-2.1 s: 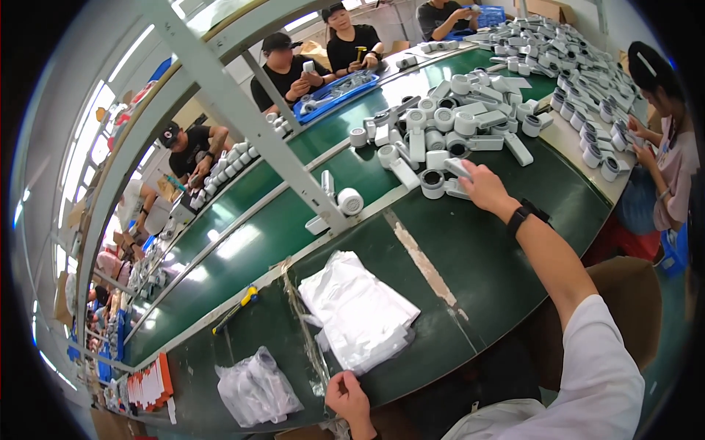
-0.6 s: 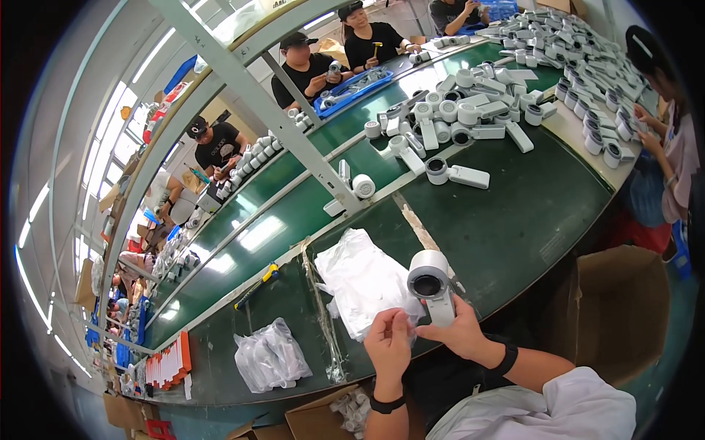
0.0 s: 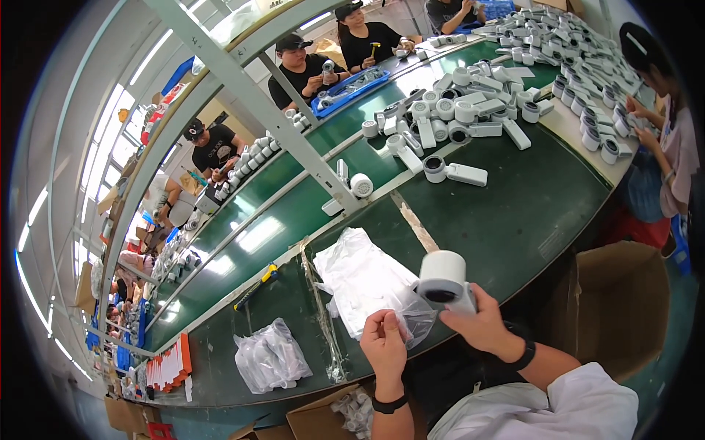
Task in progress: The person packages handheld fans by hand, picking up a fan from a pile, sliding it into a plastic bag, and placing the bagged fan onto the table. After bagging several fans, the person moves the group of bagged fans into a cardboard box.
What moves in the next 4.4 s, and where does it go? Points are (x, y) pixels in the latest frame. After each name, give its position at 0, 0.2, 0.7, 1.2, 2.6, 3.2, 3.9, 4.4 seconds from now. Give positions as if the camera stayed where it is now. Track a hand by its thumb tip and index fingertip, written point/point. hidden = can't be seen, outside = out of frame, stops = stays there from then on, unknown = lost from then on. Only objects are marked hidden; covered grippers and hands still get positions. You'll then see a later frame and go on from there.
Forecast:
white handheld fan: (448, 286) (452, 341) (425, 319) (429, 299) (234, 391) (244, 374) stops
clear plastic bag: (410, 316) (410, 313) (405, 314) (427, 295) (232, 391) (243, 374) stops
white handheld fan: (453, 172) (453, 172) (453, 172) (453, 172) (453, 172) (453, 172) (451, 171) (457, 202)
left hand: (391, 313)/(393, 313) (392, 308)/(395, 307) (397, 321)/(395, 321) (455, 350)/(453, 345) (248, 401)/(241, 405) (311, 343)/(305, 340) (357, 340)/(361, 342) (358, 337)/(357, 337)
right hand: (447, 311)/(452, 293) (469, 350)/(454, 316) (441, 336)/(431, 308) (436, 316)/(439, 280) (431, 333)/(430, 329) (439, 327)/(436, 325) (464, 190)/(471, 166) (466, 233)/(459, 210)

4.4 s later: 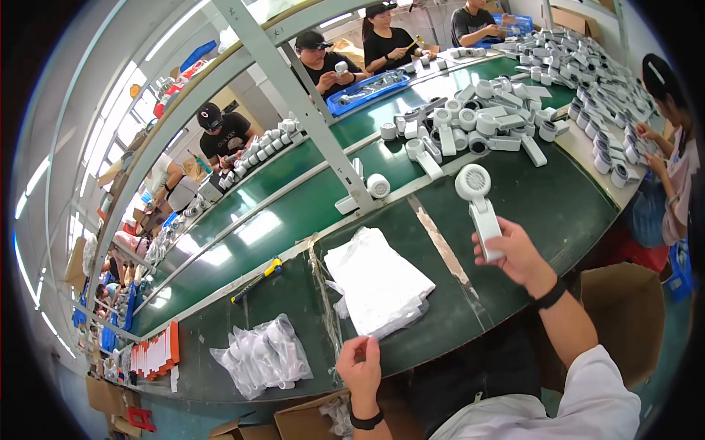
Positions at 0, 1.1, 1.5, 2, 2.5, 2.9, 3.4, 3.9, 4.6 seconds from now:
white handheld fan: (480, 209) (456, 280) (455, 279) (458, 278) (457, 276) (451, 277) (463, 301) (436, 343) (423, 322)
clear plastic bag: hidden hidden hidden hidden (403, 306) (413, 323) (413, 326) (412, 317) (406, 317)
left hand: (368, 339)/(367, 339) (406, 290)/(401, 291) (399, 286)/(399, 286) (398, 286)/(393, 282) (418, 299)/(418, 296) (402, 320)/(405, 317) (385, 322)/(387, 320) (405, 329)/(406, 321) (400, 333)/(399, 326)
right hand: (487, 240)/(479, 218) (463, 301)/(457, 279) (464, 298)/(457, 279) (468, 297)/(460, 282) (452, 299)/(452, 276) (436, 310)/(448, 288) (463, 334)/(464, 309) (456, 351)/(432, 319) (439, 344)/(424, 311)

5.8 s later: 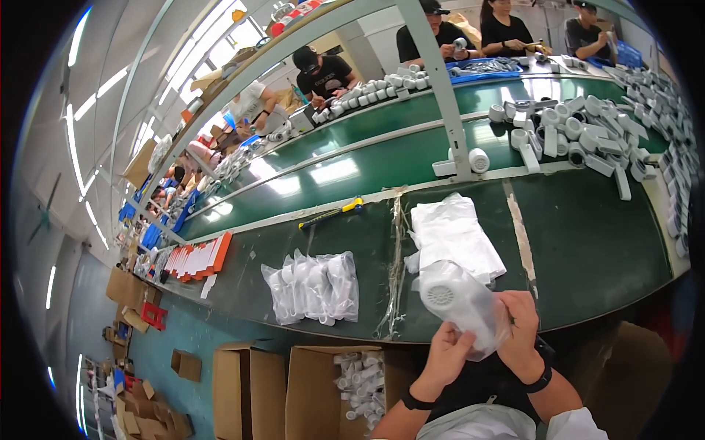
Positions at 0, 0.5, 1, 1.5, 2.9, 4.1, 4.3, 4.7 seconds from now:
white handheld fan: (459, 307) (258, 318) (266, 299) (267, 296) (261, 301) hidden hidden hidden
clear plastic bag: (462, 308) (257, 318) (264, 298) (265, 296) (258, 300) hidden hidden hidden
bunch of bagged white fans: (296, 289) (296, 289) (296, 289) (296, 289) (277, 296) (377, 428) stops
left hand: (470, 331)/(469, 316) (278, 333)/(260, 330) (272, 309)/(259, 309) (306, 299)/(285, 287) (294, 301)/(278, 303) (382, 432)/(386, 436) (390, 428)/(393, 435) (326, 391)/(318, 391)
right hand: (491, 312)/(496, 299) (487, 327)/(488, 322) (494, 319)/(495, 318) (493, 321)/(495, 320) (495, 323)/(496, 322) (504, 317)/(506, 321) (503, 317)/(505, 320) (495, 319)/(498, 323)

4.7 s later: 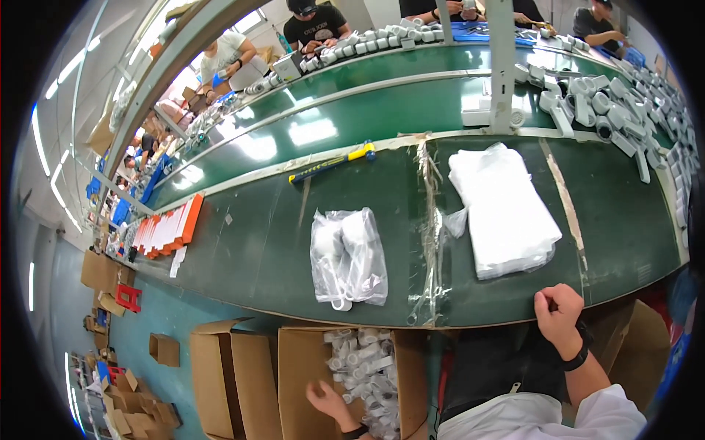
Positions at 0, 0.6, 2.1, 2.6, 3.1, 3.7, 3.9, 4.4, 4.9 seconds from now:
bunch of bagged white fans: (348, 258) (344, 246) (382, 417) (390, 408) hidden hidden hidden hidden hidden
white handheld fan: (498, 118) (498, 118) (498, 118) (498, 118) (498, 118) (498, 118) (498, 118) (510, 110) (598, 180)
left hand: (326, 381)/(316, 382) (357, 271)/(318, 249) (378, 421)/(378, 426) (356, 411)/(355, 413) (385, 287)/(383, 280) (407, 272)/(406, 272) (406, 276)/(406, 277) (406, 277)/(408, 279) (455, 293)/(443, 270)
right hand: (542, 293)/(545, 297) (537, 298)/(540, 300) (546, 291)/(547, 293) (547, 291)/(548, 295) (555, 299)/(555, 290) (545, 139)/(551, 128) (509, 128)/(523, 105) (511, 124)/(518, 99) (594, 198)/(600, 156)

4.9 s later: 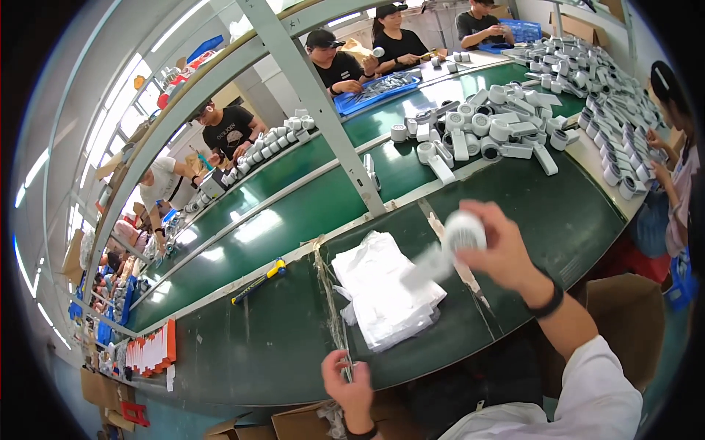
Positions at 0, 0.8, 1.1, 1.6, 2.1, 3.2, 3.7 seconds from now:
white handheld fan: (448, 246) (449, 323) (461, 287) (463, 284) (458, 334) (435, 324) (437, 316)
clear plastic bag: hidden hidden hidden (392, 300) (422, 317) (431, 321) (436, 318)
left hand: (367, 363)/(349, 350) (422, 355)/(400, 326) (399, 321)/(394, 316) (396, 314)/(395, 313) (408, 319)/(407, 316) (450, 350)/(451, 345) (429, 353)/(422, 339)
right hand: (457, 258)/(461, 209) (461, 338)/(451, 331) (470, 306)/(468, 301) (467, 313)/(469, 301) (467, 353)/(461, 329) (449, 342)/(450, 311) (449, 328)/(445, 308)

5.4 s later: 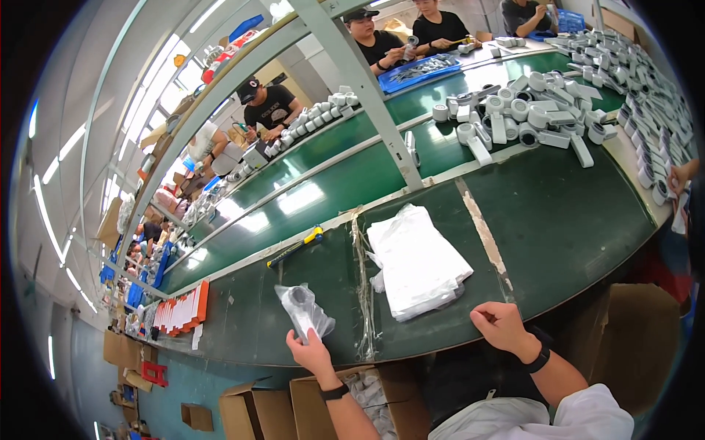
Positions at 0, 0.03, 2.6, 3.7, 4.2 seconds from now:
left hand: (313, 330)/(295, 330) (313, 329)/(293, 328) (364, 410)/(368, 409) (437, 426)/(438, 426) (415, 391)/(420, 390)

